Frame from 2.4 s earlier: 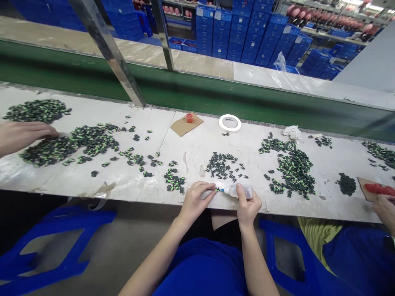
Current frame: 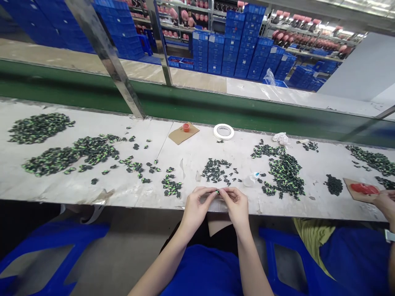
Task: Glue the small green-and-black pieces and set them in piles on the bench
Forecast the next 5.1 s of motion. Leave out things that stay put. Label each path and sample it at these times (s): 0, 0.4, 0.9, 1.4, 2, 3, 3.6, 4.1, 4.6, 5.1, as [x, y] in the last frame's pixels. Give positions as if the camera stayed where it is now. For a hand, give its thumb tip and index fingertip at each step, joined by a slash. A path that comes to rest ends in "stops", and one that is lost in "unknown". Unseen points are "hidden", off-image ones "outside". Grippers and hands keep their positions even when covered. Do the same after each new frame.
clear glue bottle with blue nozzle: [251, 180] [251, 180] [251, 180] [251, 180] [251, 180] [242, 195] [236, 193] [235, 193] [237, 193] [252, 179]
small green-and-black piece: [217, 192] [222, 194] [227, 202] [231, 201] hidden hidden hidden hidden hidden hidden
tiny black insert: [220, 191] [223, 193] [228, 202] [233, 201] hidden hidden hidden hidden hidden hidden
left hand: [216, 193]/[217, 191] [222, 198]/[223, 194] [224, 205]/[228, 201] [229, 203]/[229, 193] [177, 187]/[183, 188] [213, 196]/[216, 192] [213, 194]/[215, 192] [213, 194]/[215, 193] [213, 194]/[214, 193] [210, 185]/[213, 183]
right hand: [220, 190]/[220, 191] [225, 195]/[226, 198] [230, 207]/[235, 192] [234, 204]/[235, 195] [246, 183]/[257, 176] [244, 187]/[243, 198] [236, 185]/[235, 194] [235, 185]/[234, 195] [238, 185]/[237, 195] [245, 181]/[259, 182]

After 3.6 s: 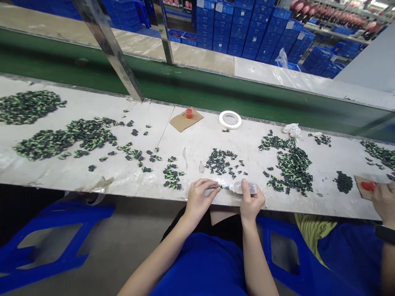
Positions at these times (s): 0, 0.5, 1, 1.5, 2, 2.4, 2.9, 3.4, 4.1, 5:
clear glue bottle with blue nozzle: [243, 188] [242, 188] [244, 188] [260, 174] stops
small green-and-black piece: [220, 187] [220, 186] [220, 187] [220, 188] [220, 188] [221, 189] [222, 187] [225, 191] [228, 199] hidden
tiny black insert: hidden hidden hidden hidden hidden hidden [224, 184] [226, 190] [229, 198] hidden
left hand: [218, 188]/[220, 186] [218, 188]/[220, 186] [218, 188]/[219, 186] [215, 177]/[218, 176] [214, 180]/[216, 179] [217, 188]/[221, 188] [215, 186]/[221, 185] [222, 192]/[226, 190] [226, 202]/[230, 199] [172, 164]/[178, 164]
right hand: [243, 180]/[241, 189] [242, 180]/[240, 189] [245, 180]/[244, 190] [253, 175]/[267, 177] [232, 177]/[225, 174] [229, 169]/[224, 172] [226, 188]/[220, 183] [227, 193]/[223, 187] [231, 204]/[228, 205] [276, 184]/[277, 183]

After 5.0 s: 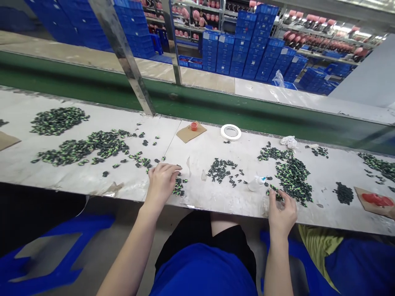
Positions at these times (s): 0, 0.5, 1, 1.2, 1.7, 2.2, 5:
clear glue bottle with blue nozzle: [257, 183] [264, 188] [258, 196] [247, 192] [237, 189] [238, 189] [265, 179]
left hand: [177, 171]/[183, 171] [193, 179]/[199, 182] [219, 192]/[218, 190] [216, 193]/[218, 189] [216, 192]/[218, 192] [216, 192]/[218, 192] outside
right hand: [274, 192]/[275, 192] [252, 185]/[260, 185] [262, 189]/[255, 192] [247, 185]/[243, 194] [236, 183]/[236, 189] [237, 182]/[236, 189] [230, 189]/[229, 189]

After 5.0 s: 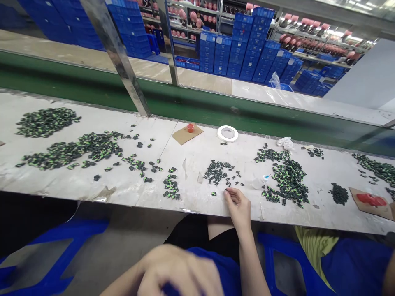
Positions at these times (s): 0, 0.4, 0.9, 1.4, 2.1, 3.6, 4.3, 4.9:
clear glue bottle with blue nozzle: [260, 182] [260, 182] [260, 182] [260, 182] [260, 182] [264, 186] [241, 202] [238, 202]
small green-and-black piece: [214, 193] [214, 193] [217, 197] [221, 202] [226, 205] hidden hidden hidden
tiny black insert: [226, 190] [220, 192] [220, 197] [222, 201] [226, 205] hidden hidden hidden
left hand: outside [212, 194]/[215, 192] [214, 196]/[220, 197] [217, 204]/[221, 202] [222, 203]/[227, 204] [206, 187]/[210, 188] [215, 199]/[216, 197] [215, 198]/[217, 197]
right hand: [226, 192]/[225, 191] [221, 193]/[219, 193] [219, 199]/[218, 197] [222, 206]/[224, 193] [226, 208]/[229, 196] [253, 187]/[260, 187] [240, 197]/[242, 207] [239, 195]/[243, 211]

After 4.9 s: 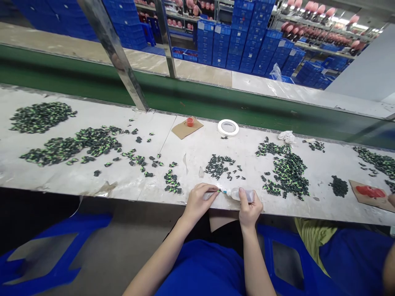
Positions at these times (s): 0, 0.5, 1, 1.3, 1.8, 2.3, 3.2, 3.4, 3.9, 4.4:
clear glue bottle with blue nozzle: [241, 195] [240, 194] [260, 179] [260, 175] [257, 170] stops
small green-and-black piece: [219, 191] [220, 191] [220, 190] [219, 192] [219, 192] [219, 192] [224, 191] [227, 193] [227, 196] [226, 198]
tiny black insert: hidden hidden hidden hidden [239, 178] [242, 185] [227, 190] [228, 192] [229, 196] [227, 197]
left hand: [217, 192]/[219, 191] [217, 192]/[219, 191] [217, 192]/[219, 191] [217, 192]/[219, 190] [218, 193]/[221, 190] [217, 192]/[219, 192] [222, 195]/[225, 192] [225, 197]/[228, 193] [224, 199]/[230, 196] [225, 200]/[229, 199]
right hand: [241, 189]/[245, 204] [241, 188]/[243, 202] [257, 181]/[264, 183] [250, 173]/[265, 171] [245, 178]/[239, 177] [244, 182]/[243, 187] [226, 194]/[226, 191] [228, 195]/[228, 193] [229, 201]/[234, 184] [228, 201]/[234, 182]

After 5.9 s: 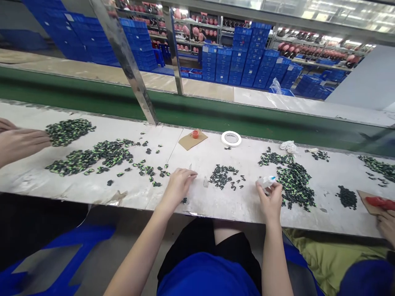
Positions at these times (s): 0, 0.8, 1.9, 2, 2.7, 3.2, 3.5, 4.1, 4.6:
clear glue bottle with blue nozzle: [266, 183] [244, 200] [241, 199] [241, 199] [257, 186] stops
tiny black insert: hidden hidden hidden hidden hidden [233, 188] [232, 190] [225, 198] [229, 203]
left hand: [195, 176]/[199, 177] [218, 200]/[222, 198] [219, 200]/[221, 198] [219, 201]/[221, 198] [221, 202]/[221, 197] [219, 201]/[221, 200] [217, 198]/[219, 197] [219, 199]/[224, 198] [225, 206]/[229, 204]
right hand: [257, 183]/[266, 183] [248, 195]/[246, 202] [243, 194]/[242, 202] [244, 194]/[243, 203] [248, 187]/[265, 186] [234, 188]/[234, 189] [234, 191]/[231, 191] [226, 201]/[223, 199] [230, 209]/[231, 193]

